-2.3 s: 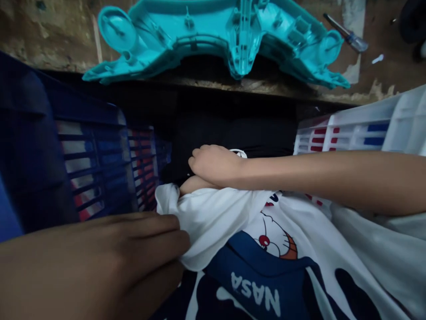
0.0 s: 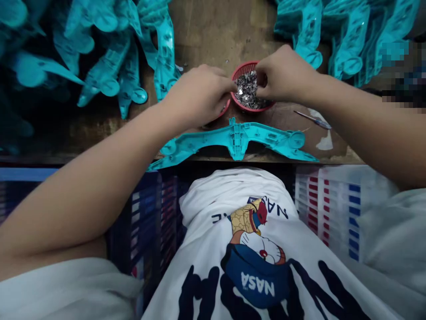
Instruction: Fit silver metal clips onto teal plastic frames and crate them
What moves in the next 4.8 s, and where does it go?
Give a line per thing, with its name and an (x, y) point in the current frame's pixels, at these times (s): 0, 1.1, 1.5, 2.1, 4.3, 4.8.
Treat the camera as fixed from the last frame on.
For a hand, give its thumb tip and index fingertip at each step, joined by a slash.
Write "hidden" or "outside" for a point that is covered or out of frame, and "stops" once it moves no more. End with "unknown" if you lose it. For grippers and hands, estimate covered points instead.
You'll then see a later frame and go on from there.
right hand: (260, 88)/(255, 89) (266, 132)/(270, 124) (267, 134)/(274, 129) (260, 134)/(272, 128) unknown

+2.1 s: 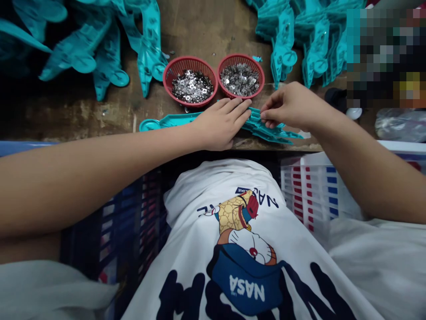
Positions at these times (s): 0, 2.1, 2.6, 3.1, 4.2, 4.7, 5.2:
teal plastic frame: (226, 123) (221, 125) (221, 125) (221, 125) (231, 123) (231, 120) (235, 118)
small silver metal clip: (261, 116) hidden hidden (255, 85) (247, 108) hidden hidden

